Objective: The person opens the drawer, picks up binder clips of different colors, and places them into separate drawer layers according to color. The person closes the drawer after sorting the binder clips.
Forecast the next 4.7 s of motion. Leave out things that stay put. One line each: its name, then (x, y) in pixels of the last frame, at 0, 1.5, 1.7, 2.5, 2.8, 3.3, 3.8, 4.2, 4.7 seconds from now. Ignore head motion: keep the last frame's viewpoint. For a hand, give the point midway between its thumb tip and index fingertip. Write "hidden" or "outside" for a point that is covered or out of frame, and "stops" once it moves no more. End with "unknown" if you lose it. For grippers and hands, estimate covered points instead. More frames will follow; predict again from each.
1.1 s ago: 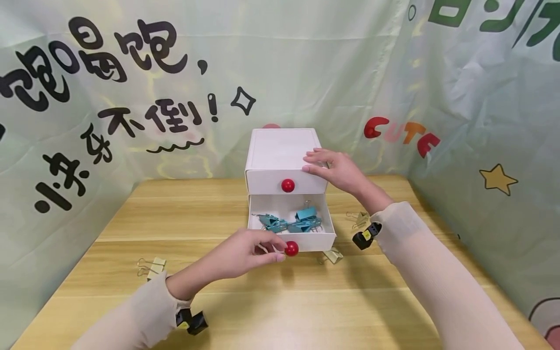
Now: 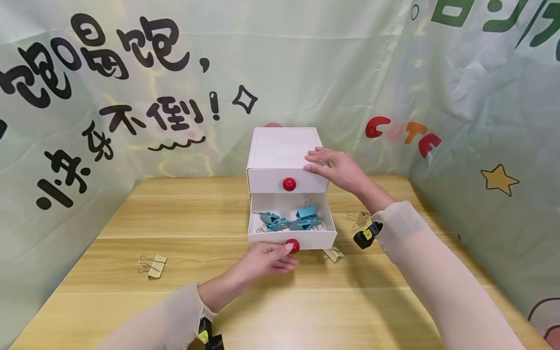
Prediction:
white middle drawer with red knob: (292, 234) (288, 205) stops
white bottom drawer with red knob: hidden (289, 222) (289, 222) (289, 222) (287, 221) (287, 221) (287, 231) (287, 238) (290, 239)
left hand: (298, 253) (293, 210) (293, 207) (285, 226) (291, 224) (291, 224) (292, 236) (292, 247) (296, 250)

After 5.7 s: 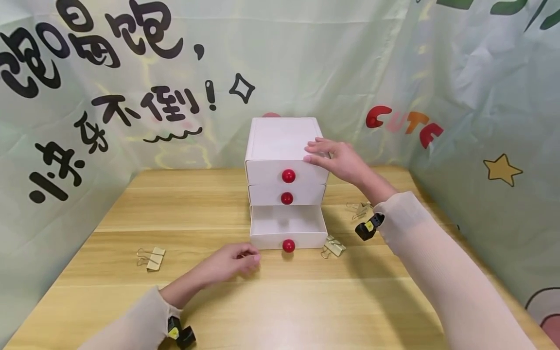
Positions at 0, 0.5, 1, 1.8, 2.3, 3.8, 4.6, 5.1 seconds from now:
pale yellow binder clip: (154, 259) (154, 259) (155, 258) (156, 257) (173, 247) (263, 219) (289, 229) (289, 229)
left hand: (264, 260) (225, 250) (192, 250) (170, 260) (183, 246) (274, 220) (283, 215) (268, 190)

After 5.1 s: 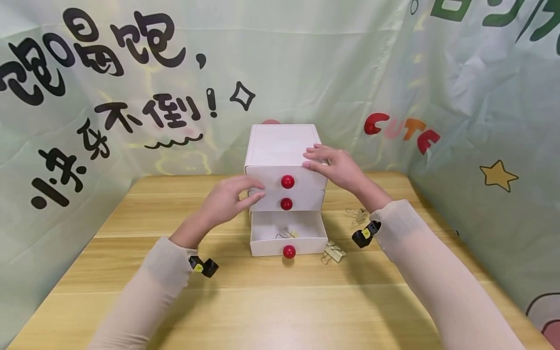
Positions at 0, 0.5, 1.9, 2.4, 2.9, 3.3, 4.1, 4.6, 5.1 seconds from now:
pale yellow binder clip: (334, 253) (334, 253) (334, 253) (334, 253) (334, 253) (334, 253) (333, 252) (337, 243) (327, 229)
left hand: (268, 194) (264, 167) (273, 159) stops
right hand: (309, 160) (309, 160) (310, 159) (331, 172) (339, 220) (341, 244) (336, 252) (342, 245) (332, 231)

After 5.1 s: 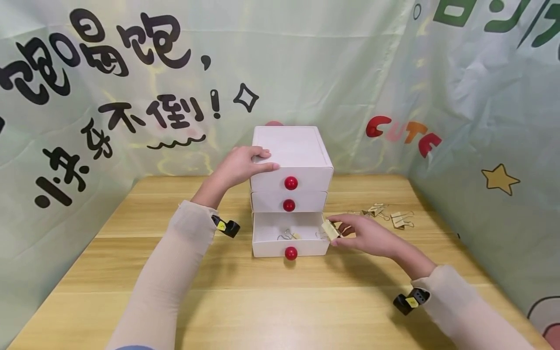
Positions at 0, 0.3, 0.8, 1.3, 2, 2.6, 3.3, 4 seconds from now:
pale yellow binder clip: (330, 230) (319, 228) (305, 229) stops
pale yellow binder clip: (361, 218) (361, 218) (361, 218) (361, 218) (361, 218) (357, 220) (358, 219) (345, 220)
right hand: (335, 232) (323, 231) (322, 227) (341, 221) (358, 217) (361, 218) (361, 220) (348, 220)

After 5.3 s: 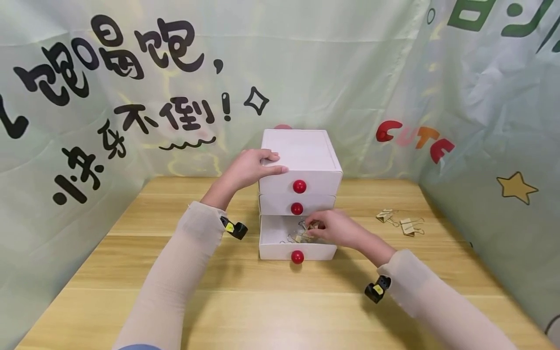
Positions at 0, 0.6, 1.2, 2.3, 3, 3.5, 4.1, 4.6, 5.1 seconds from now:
pale yellow binder clip: (384, 215) (384, 215) hidden (384, 212) (380, 220) (371, 222) (352, 222) (332, 223) (307, 225)
right hand: (312, 231) (328, 225) (358, 220) (386, 213) (384, 221) (376, 223) (357, 224) (338, 225) (312, 228)

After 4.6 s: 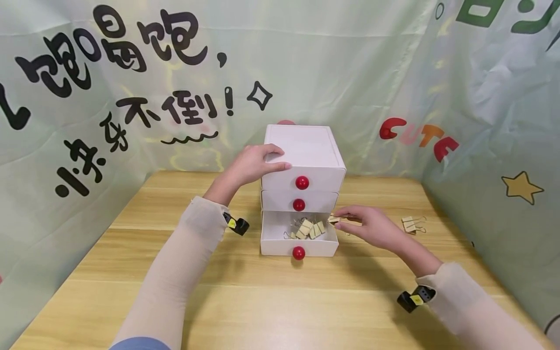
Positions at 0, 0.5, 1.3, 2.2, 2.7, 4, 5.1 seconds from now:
pale yellow binder clip: (334, 220) (310, 222) (293, 234) stops
pale yellow binder clip: (409, 225) (409, 225) (409, 225) (409, 225) (409, 225) (398, 225) (371, 231)
right hand: (341, 222) (314, 225) (308, 222) (382, 212) (409, 213) (403, 225) (375, 230)

